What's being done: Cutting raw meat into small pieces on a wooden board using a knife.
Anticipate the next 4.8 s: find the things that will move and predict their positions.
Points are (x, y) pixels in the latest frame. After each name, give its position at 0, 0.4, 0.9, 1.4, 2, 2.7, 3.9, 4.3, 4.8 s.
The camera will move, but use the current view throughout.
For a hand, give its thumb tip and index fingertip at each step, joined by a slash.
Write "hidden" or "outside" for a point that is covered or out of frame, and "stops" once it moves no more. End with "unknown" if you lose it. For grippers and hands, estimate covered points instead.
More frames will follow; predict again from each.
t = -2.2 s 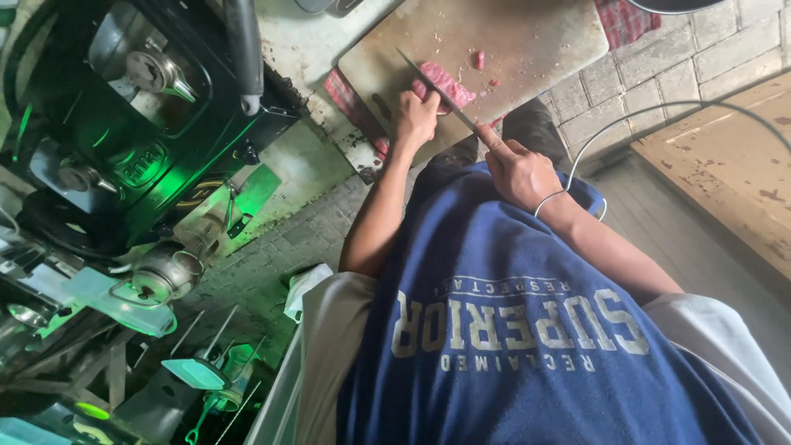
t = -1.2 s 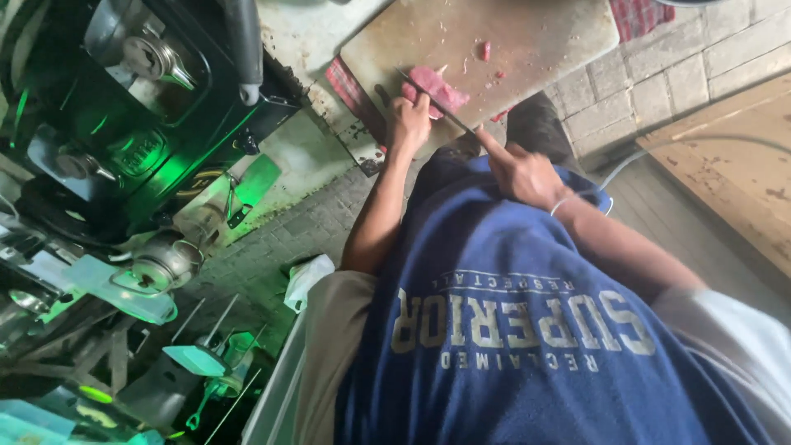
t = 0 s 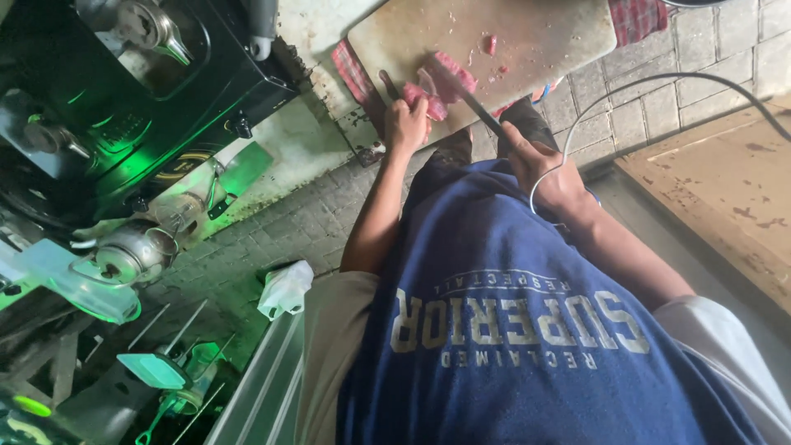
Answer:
large kitchen knife: (477, 106) (457, 120) (441, 98) (475, 111) (562, 83) (505, 81) (496, 84) (506, 85) (493, 65)
broad chunk of raw meat: (450, 77) (450, 77) (450, 77) (450, 77) (455, 80) (459, 57) (454, 49) (448, 59) (450, 67)
narrow strip of raw meat: (421, 100) (422, 105) (420, 101) (386, 77) (380, 53) stops
left hand: (428, 97)/(429, 127) (424, 97)/(432, 127) (427, 100)/(420, 118) (398, 84)/(387, 98) (451, 96)/(453, 81) (464, 77)/(466, 62) (459, 73)/(466, 63) (460, 76)/(465, 67) (480, 100)/(462, 93)
right hand: (514, 157)/(503, 127) (500, 164)/(483, 139) (495, 147)/(460, 107) (523, 166)/(518, 131) (566, 148)/(580, 108) (537, 145)/(531, 111) (538, 144)/(513, 110) (549, 147)/(525, 112) (531, 124)/(518, 85)

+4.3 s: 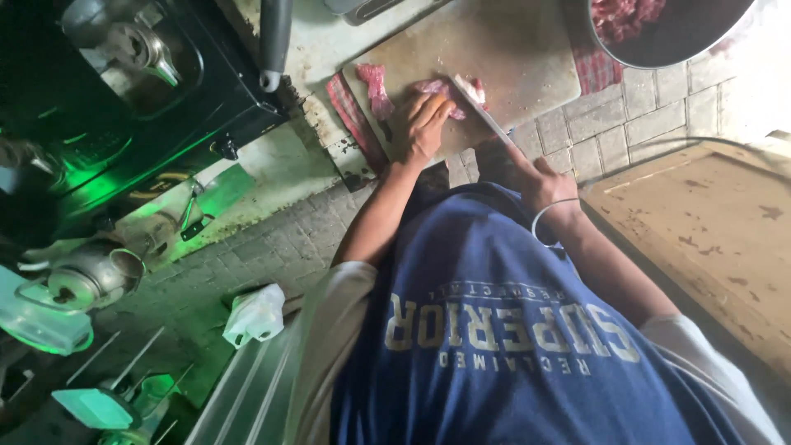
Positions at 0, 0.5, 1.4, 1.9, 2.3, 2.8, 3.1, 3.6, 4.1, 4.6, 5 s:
large kitchen knife: (489, 121) (479, 104) (464, 105) (503, 99) (560, 92) (563, 98) (547, 91) (519, 103) (495, 114) (484, 111) (471, 78)
broad chunk of raw meat: (438, 95) (440, 102) (415, 89) (402, 82) (401, 93) stops
fatty bits of raw meat: (471, 91) (471, 91) (471, 91) (471, 91) (498, 83) (460, 70) (472, 86) (489, 108) (488, 111) (480, 104) (484, 112)
left hand: (447, 111)/(452, 103) (465, 133)/(448, 126) (453, 119)/(446, 101) (426, 105)/(394, 67) (499, 87)/(491, 72) (446, 66)/(458, 63) (482, 141)/(491, 106) (488, 103)/(481, 101) (488, 113)/(481, 100) (471, 105)/(471, 105) (472, 107)/(472, 105)
right hand: (527, 177)/(507, 146) (512, 157)/(502, 122) (498, 160)/(486, 133) (521, 159)/(526, 117) (559, 158)/(578, 116) (555, 168)/(578, 125) (543, 162)/(563, 119) (524, 168)/(538, 127) (519, 182)/(517, 151) (517, 181)/(506, 143) (505, 145)/(490, 102)

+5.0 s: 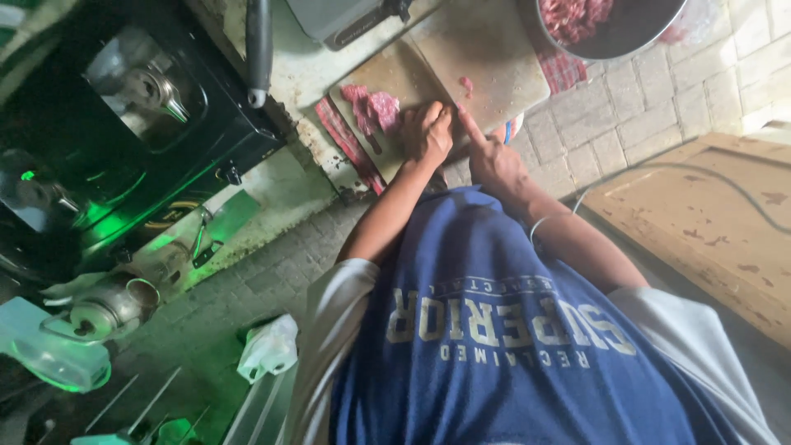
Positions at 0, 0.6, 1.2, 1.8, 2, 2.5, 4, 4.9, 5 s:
large kitchen knife: (442, 89) (451, 91) (468, 134) (441, 95) (444, 101) (446, 91) (449, 109) (434, 93) (437, 93)
right hand: (481, 147)/(462, 109) (484, 155)/(478, 111) (509, 190)/(492, 157) (479, 161)/(461, 122) (480, 166)/(465, 129) (482, 148)/(468, 110) (481, 168)/(469, 134) (470, 156)/(455, 115) (474, 155)/(460, 115)

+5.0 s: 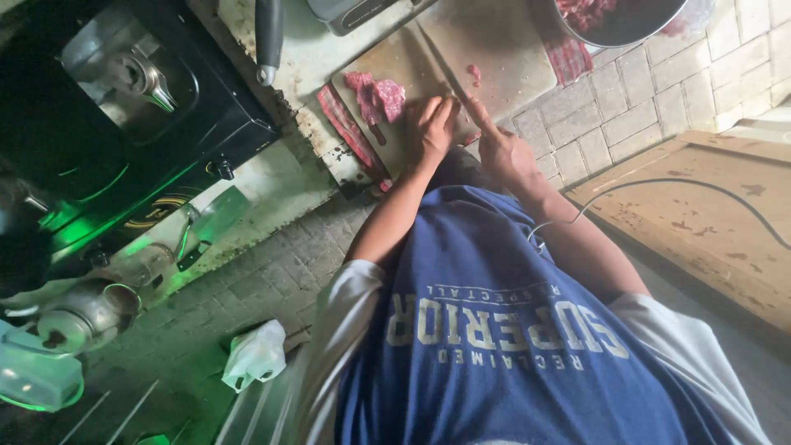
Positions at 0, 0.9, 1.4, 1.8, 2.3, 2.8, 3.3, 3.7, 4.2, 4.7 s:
large kitchen knife: (450, 75) (459, 104) (454, 89) (452, 88) (449, 79) (456, 94) (459, 103) (446, 86) (451, 97) (439, 86)
left hand: (455, 106)/(454, 99) (452, 107)/(449, 104) (450, 103)/(446, 95) (445, 95)/(443, 91) (456, 109)/(454, 97) (456, 106)/(453, 106) (450, 107)/(450, 105) (450, 104)/(448, 99) (439, 97)/(438, 90) (439, 99)/(437, 96)
right hand: (486, 140)/(474, 99) (497, 158)/(480, 124) (491, 152)/(476, 114) (491, 154)/(474, 119) (487, 139)/(475, 99) (498, 153)/(484, 114) (496, 158)/(483, 120) (486, 149)/(471, 113) (494, 159)/(475, 121) (484, 146)/(465, 107)

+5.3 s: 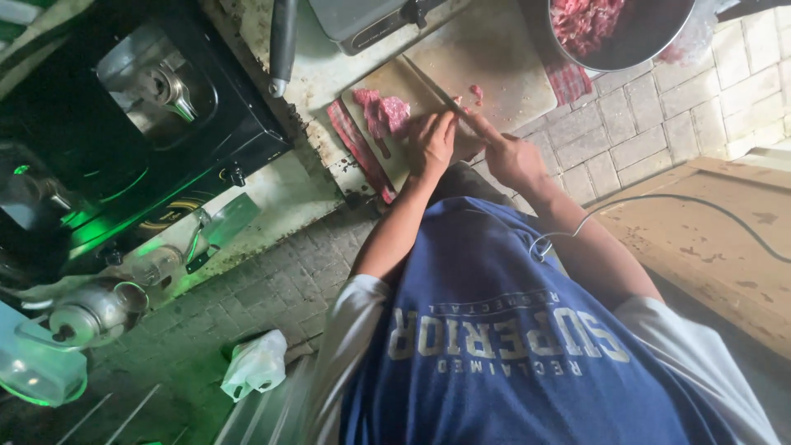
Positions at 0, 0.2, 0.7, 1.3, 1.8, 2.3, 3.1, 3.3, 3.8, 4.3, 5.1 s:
large kitchen knife: (445, 98) (470, 94) (453, 106) (450, 103) (448, 100) (450, 111) (466, 92) (451, 107) stops
right hand: (489, 142)/(474, 108) (505, 147)/(495, 107) (496, 160)/(480, 126) (488, 160)/(472, 122) (480, 167)/(473, 128) (491, 171)/(472, 135) (499, 151)/(490, 105) (489, 160)/(477, 121) (489, 162)/(474, 125) (497, 160)/(478, 127) (493, 145)/(466, 120)

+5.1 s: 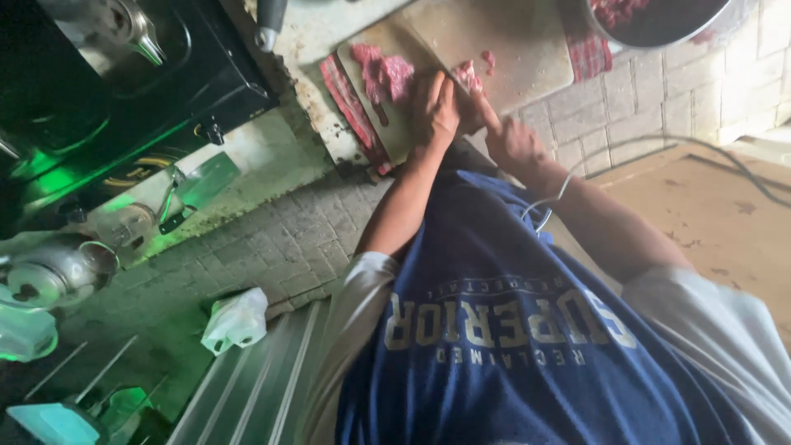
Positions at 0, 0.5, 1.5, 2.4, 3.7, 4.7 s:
large kitchen knife: (452, 78) (457, 73) (493, 33) (504, 88) outside (542, 67)
broad chunk of raw meat: (398, 77) (398, 77) (398, 77) (398, 77) (398, 77) (421, 84)
fatty bits of raw meat: (466, 77) (459, 80) (475, 82) (473, 77) outside hidden
left hand: (451, 87)/(450, 76) (437, 84)/(442, 80) (480, 75)/(480, 68) (481, 100)/(460, 54) outside/(595, 18) (421, 94)/(421, 73)
right hand: (499, 125)/(474, 94) (492, 113)/(500, 67) (514, 107)/(515, 90) (554, 120)/(541, 111) outside (547, 140)/(550, 117)

